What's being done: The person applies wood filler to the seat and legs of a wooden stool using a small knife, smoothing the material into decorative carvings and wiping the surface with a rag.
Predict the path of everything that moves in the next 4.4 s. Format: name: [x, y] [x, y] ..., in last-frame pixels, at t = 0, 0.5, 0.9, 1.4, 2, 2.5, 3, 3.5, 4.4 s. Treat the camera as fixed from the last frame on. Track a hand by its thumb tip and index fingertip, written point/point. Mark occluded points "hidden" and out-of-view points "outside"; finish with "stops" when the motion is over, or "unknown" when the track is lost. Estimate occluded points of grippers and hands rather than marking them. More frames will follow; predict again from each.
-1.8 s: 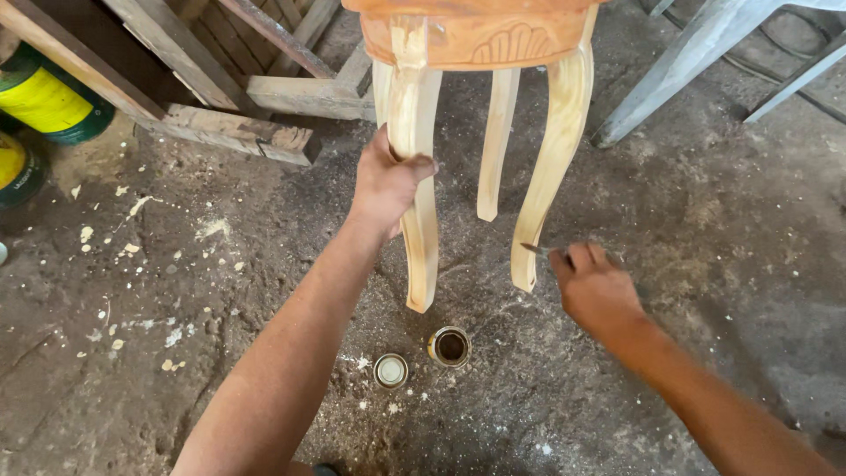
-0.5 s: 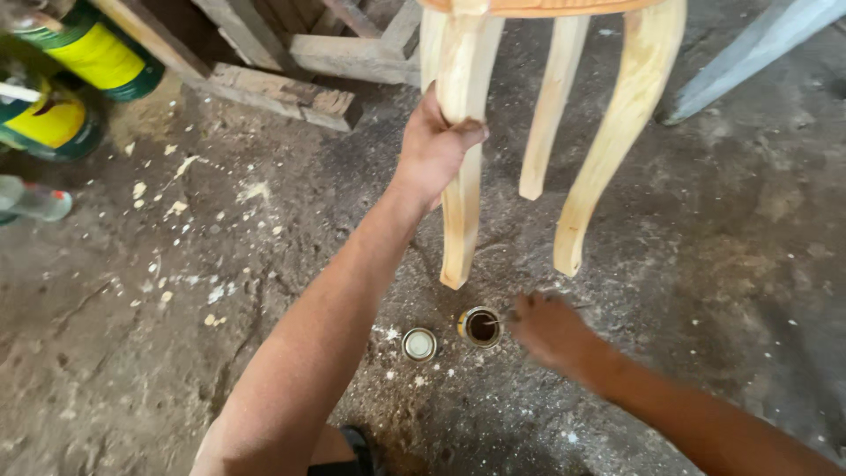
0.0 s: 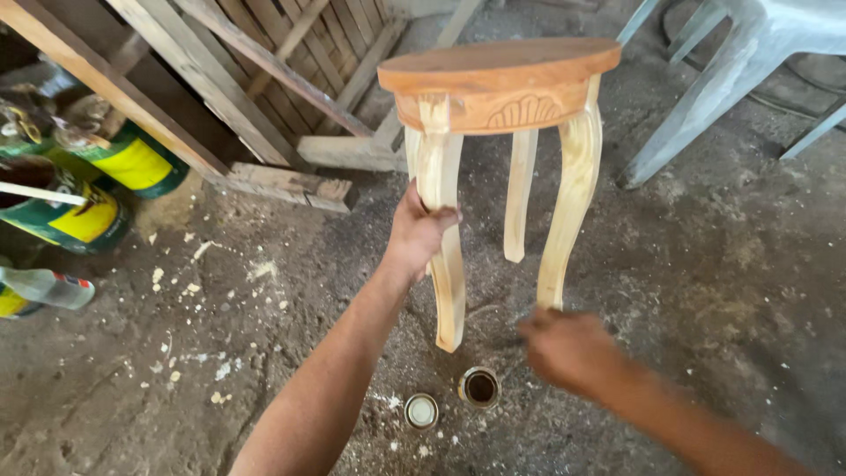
round wooden stool: [500, 116] [499, 115] [498, 114] [509, 147] [572, 211] [561, 179] [554, 180] [544, 211] [556, 213]
small knife with dark handle: [519, 314] [545, 192] [503, 143] [691, 172] [620, 316] [689, 269] [692, 182] [543, 179] [539, 183]
left hand: [458, 216]/[446, 182] [458, 221]/[447, 190] [460, 231]/[447, 193] [463, 267]/[448, 248] [484, 292]/[471, 260] [503, 268]/[462, 237] [559, 305]/[537, 263] [527, 321]/[531, 291] [535, 321]/[527, 285]
right hand: [535, 347]/[524, 330] [578, 219]/[559, 190] [529, 183]/[518, 146] [683, 176]/[671, 173] [656, 259]/[636, 246] [702, 260]/[680, 264] [717, 199]/[711, 177] [581, 193]/[551, 177] [572, 202]/[536, 185]

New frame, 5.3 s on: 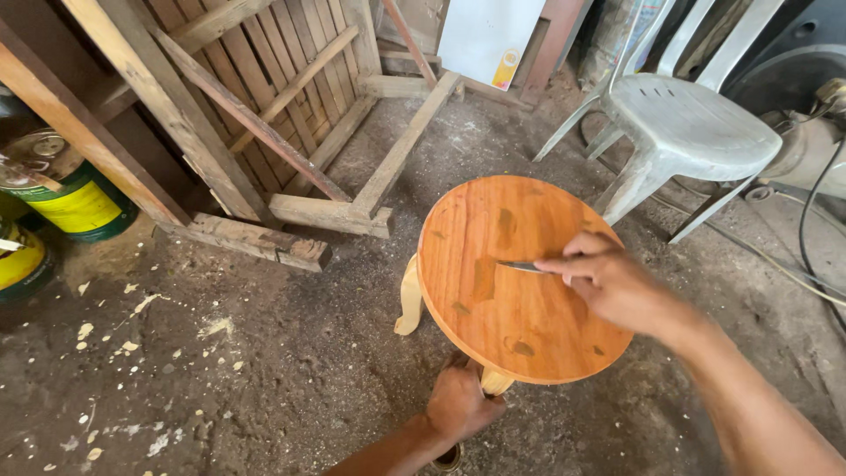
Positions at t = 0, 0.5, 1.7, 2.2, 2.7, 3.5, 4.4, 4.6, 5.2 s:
round wooden stool: [521, 288] [523, 286] [484, 242] [488, 243] [477, 208] [475, 209] [481, 212] stops
small knife with dark handle: [535, 267] [556, 227] [516, 439] [461, 456] [464, 401] [471, 301] [450, 302] stops
left hand: [493, 393]/[488, 356] [497, 395]/[489, 354] [463, 322]/[453, 304] [450, 309]/[442, 282] [454, 278]/[438, 261] [441, 287]/[435, 269] stops
right hand: [571, 281]/[535, 267] [586, 248]/[557, 229] [558, 459]/[530, 436] [489, 469]/[479, 453] [478, 445]/[465, 431] [473, 316]/[473, 299] [449, 318]/[456, 294] [446, 316]/[453, 292] [451, 310]/[457, 288]

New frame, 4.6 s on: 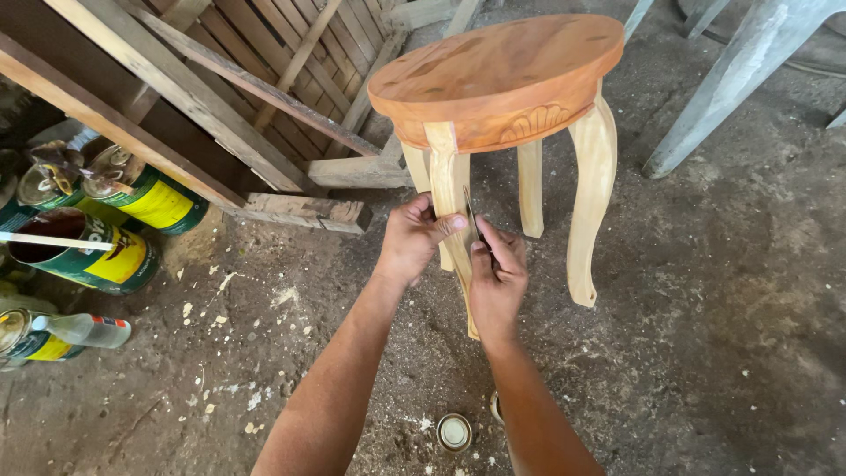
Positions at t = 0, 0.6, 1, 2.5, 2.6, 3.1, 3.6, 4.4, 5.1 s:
round wooden stool: [498, 122] [499, 123] [499, 122] [497, 118] [500, 121] [497, 119] [501, 111] [488, 102] [482, 98]
small knife with dark handle: [475, 227] [477, 227] [480, 224] [525, 208] [542, 237] [519, 412] [510, 343] [480, 137] [474, 123]
left hand: [463, 222]/[458, 205] [462, 221]/[458, 202] [463, 221]/[459, 200] [460, 216]/[457, 199] [462, 214]/[458, 199] [466, 212]/[462, 200] [472, 209]/[466, 195] [479, 204]/[468, 189] [482, 205]/[471, 189]
right hand: [477, 248]/[478, 221] [481, 241]/[480, 216] [484, 237]/[481, 213] [533, 215]/[521, 204] [556, 243]/[544, 228] [545, 426]/[542, 408] [532, 417]/[534, 400] [514, 173]/[483, 140] [507, 153]/[470, 123]

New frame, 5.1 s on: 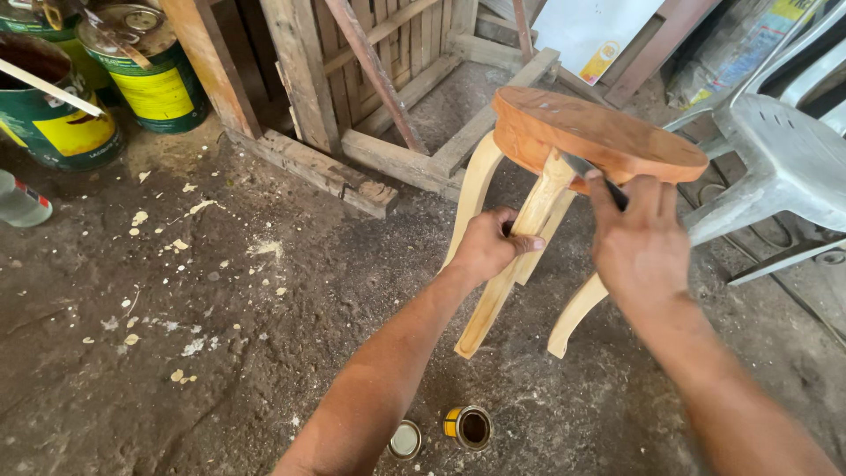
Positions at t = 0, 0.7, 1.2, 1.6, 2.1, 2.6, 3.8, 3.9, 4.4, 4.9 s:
small knife with dark handle: [598, 178] [584, 178] [573, 178] [609, 183] [587, 188] [575, 184] [569, 169] [572, 181] [553, 182] [554, 170]
right hand: [611, 212]/[595, 177] [594, 218]/[586, 178] [586, 226]/[582, 183] [623, 224]/[609, 182] [610, 229]/[598, 194] [595, 232]/[589, 195] [584, 216]/[578, 170] [584, 225]/[586, 188] [570, 215]/[569, 174] [568, 207]/[566, 169]

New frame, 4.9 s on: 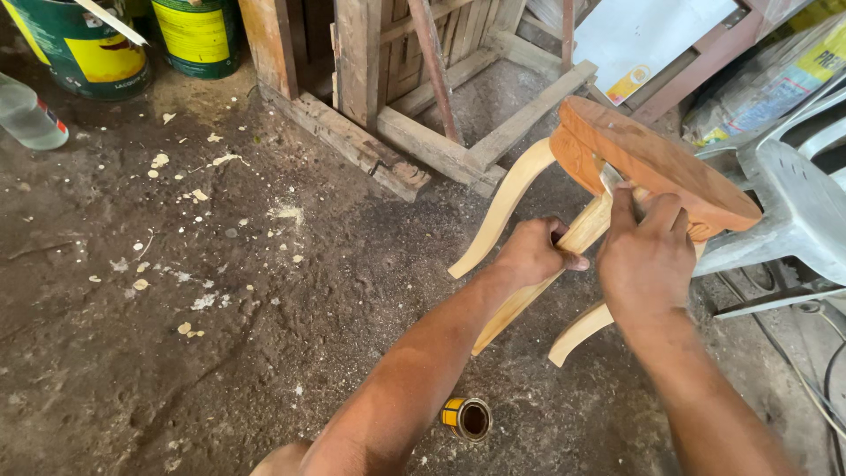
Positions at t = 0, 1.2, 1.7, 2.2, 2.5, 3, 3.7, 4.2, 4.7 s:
round wooden stool: [634, 177] [632, 173] [633, 177] [634, 178] [634, 180] [624, 208] [628, 200] [615, 218] [584, 251]
small knife with dark handle: [615, 184] [618, 195] [591, 175] [607, 182] [618, 195] [520, 413] [552, 390] [733, 350] [629, 353]
left hand: [585, 269]/[564, 239] [584, 267]/[565, 242] [575, 267]/[566, 244] [577, 270]/[563, 244] [579, 273]/[561, 247] [557, 263]/[542, 246] [560, 258]/[546, 241] [537, 258]/[538, 238] [515, 289]/[500, 278]
right hand: [622, 222]/[628, 185] [611, 249]/[634, 209] [590, 230]/[610, 178] [605, 223]/[624, 180] [620, 233]/[632, 192] [549, 442]/[535, 421] [570, 404]/[564, 389] [738, 364]/[752, 354] [634, 354]/[620, 346]

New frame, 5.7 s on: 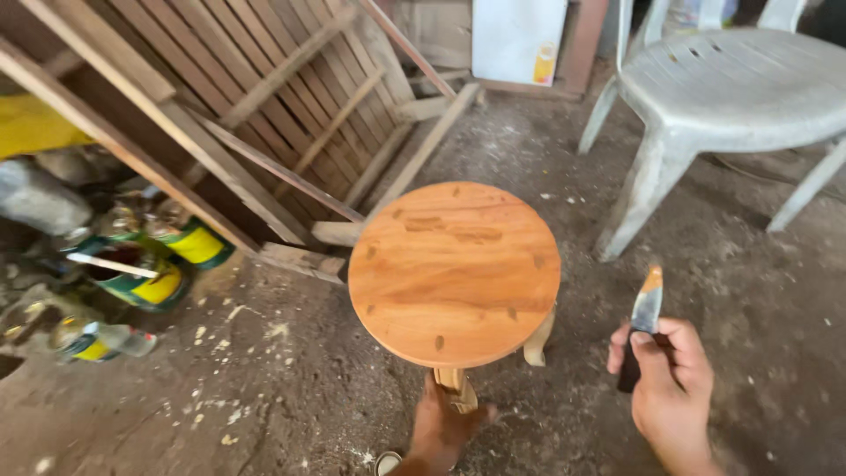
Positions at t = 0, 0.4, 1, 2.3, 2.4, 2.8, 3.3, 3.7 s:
round wooden stool: [453, 284] [481, 257] [471, 227] [440, 207] [438, 206] [446, 203] [469, 202] [482, 201]
small knife with dark handle: [642, 328] [625, 331] [553, 351] [416, 238] [417, 237] [425, 240] [457, 236] [473, 235]
left hand: [476, 399]/[472, 379] [469, 340]/[453, 316] [460, 299]/[443, 282] [449, 281]/[441, 267] [447, 280]/[439, 267] [455, 285]/[445, 266] [477, 290]/[463, 273] [487, 292]/[471, 271]
right hand: [636, 335]/[636, 327] [622, 344]/[620, 340] [557, 362]/[564, 350] [440, 265]/[421, 241] [440, 262]/[418, 238] [450, 268]/[427, 241] [484, 267]/[460, 239] [500, 266]/[480, 237]

